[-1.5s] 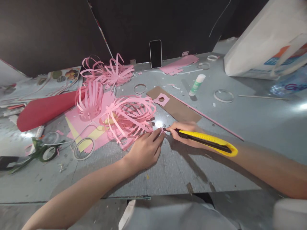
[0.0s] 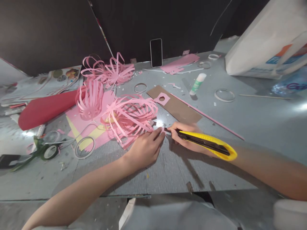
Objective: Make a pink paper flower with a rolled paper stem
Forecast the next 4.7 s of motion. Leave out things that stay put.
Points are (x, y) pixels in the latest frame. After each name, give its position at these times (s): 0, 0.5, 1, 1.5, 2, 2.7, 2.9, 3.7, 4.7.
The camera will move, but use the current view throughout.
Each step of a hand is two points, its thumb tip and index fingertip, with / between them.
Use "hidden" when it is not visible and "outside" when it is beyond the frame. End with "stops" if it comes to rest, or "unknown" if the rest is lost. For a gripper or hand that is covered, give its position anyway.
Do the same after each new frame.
yellow utility knife: (203, 141) (205, 142) (205, 142) (205, 145) (206, 143) (207, 138) (206, 131) (203, 118) (202, 121)
right hand: (171, 131)/(172, 136) (171, 131)/(171, 136) (171, 132)/(171, 136) (171, 133)/(171, 136) (172, 133)/(173, 137) (172, 130)/(173, 136) (171, 127)/(174, 134) (172, 123)/(173, 130) (171, 124)/(174, 131)

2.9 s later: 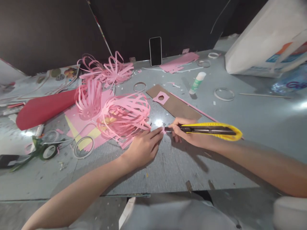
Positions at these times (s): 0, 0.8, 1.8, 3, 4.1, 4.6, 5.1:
yellow utility knife: (205, 130) (202, 118) (202, 120) (199, 115) (185, 143) (188, 138) (188, 138)
right hand: (171, 127)/(173, 133) (172, 123)/(173, 129) (171, 123)/(173, 130) (170, 122)/(171, 127) (177, 123)/(167, 124) (167, 130)/(165, 133) (166, 131)/(166, 132)

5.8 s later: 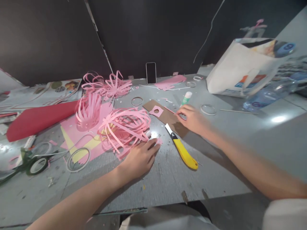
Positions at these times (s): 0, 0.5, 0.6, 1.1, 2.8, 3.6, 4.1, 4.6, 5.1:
green and white glue stick: (186, 100) (186, 100) (186, 100) (182, 107) (179, 111) (189, 115) (189, 122) (169, 121) (182, 117)
small pink paper ring: (177, 114) hidden hidden hidden (174, 119) (182, 121) (176, 125) (164, 129) (163, 130)
brown cardboard strip: (167, 118) (167, 118) (167, 118) (167, 118) (167, 118) (167, 118) (164, 125) (163, 128) (162, 127)
left hand: (152, 153)/(161, 147) (151, 154)/(160, 147) (151, 154)/(161, 147) (151, 153)/(159, 146) (153, 154)/(159, 143) (153, 154)/(159, 144) (153, 154)/(159, 145) (153, 152)/(160, 141) (156, 145)/(161, 134)
right hand: (177, 115)/(176, 117) (189, 106)/(189, 101) (182, 107)/(185, 103) (180, 112)/(179, 109) (172, 120)/(180, 119) (181, 120)/(185, 124) (175, 125)/(179, 125) (164, 128)/(170, 129) (168, 103)/(177, 114)

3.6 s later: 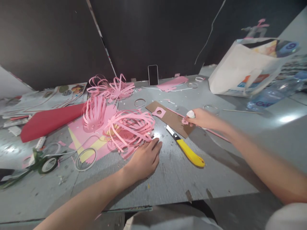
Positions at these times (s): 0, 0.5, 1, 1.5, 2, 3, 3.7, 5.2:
green and white glue stick: (192, 116) (191, 122) (172, 122) (183, 117) (170, 124) (166, 125) stops
small pink paper ring: (185, 121) (179, 126) (167, 130) (167, 131) (167, 131) (166, 131) stops
brown cardboard strip: (170, 119) (167, 126) (166, 129) stops
left hand: (156, 154)/(162, 145) (157, 154)/(162, 145) (157, 152)/(163, 141) (160, 145)/(164, 135) (168, 146)/(168, 135) (167, 146)/(164, 134) (168, 145)/(165, 134) (167, 147)/(163, 137)
right hand: (183, 121)/(188, 125) (178, 125)/(181, 126) (167, 129)/(173, 130) (171, 105)/(179, 115) (164, 115)/(170, 124) (160, 116)/(167, 125) stops

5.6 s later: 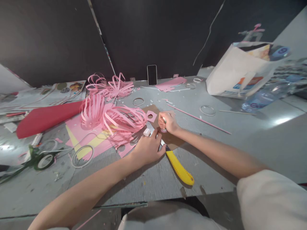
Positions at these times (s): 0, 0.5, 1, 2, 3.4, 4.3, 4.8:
green and white glue stick: (164, 122) (164, 123) (180, 104) (187, 109) stops
right hand: (158, 116)/(166, 124) (159, 117)/(165, 124) (182, 87)/(182, 100) (187, 111)/(185, 109) (164, 124)/(167, 127) (161, 129)/(166, 133) (160, 126)/(166, 132)

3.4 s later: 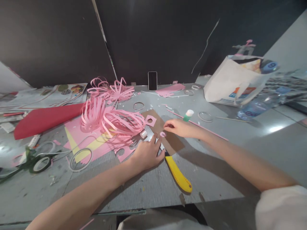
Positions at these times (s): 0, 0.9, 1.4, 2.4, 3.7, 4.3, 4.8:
small pink paper ring: (163, 134) (163, 134) (164, 134) (163, 134) (165, 131) (166, 123) (168, 122)
left hand: (163, 150)/(161, 136) (164, 150)/(161, 136) (164, 150)/(161, 137) (164, 150)/(161, 136) (164, 149)/(163, 135) (103, 119)/(100, 112) (109, 120)/(108, 116)
right hand: (164, 129)/(166, 132) (160, 133)/(165, 137) (160, 131)/(165, 137) (160, 132)/(166, 137) (164, 129)/(167, 132) (165, 121)/(171, 125) (165, 120)/(171, 123)

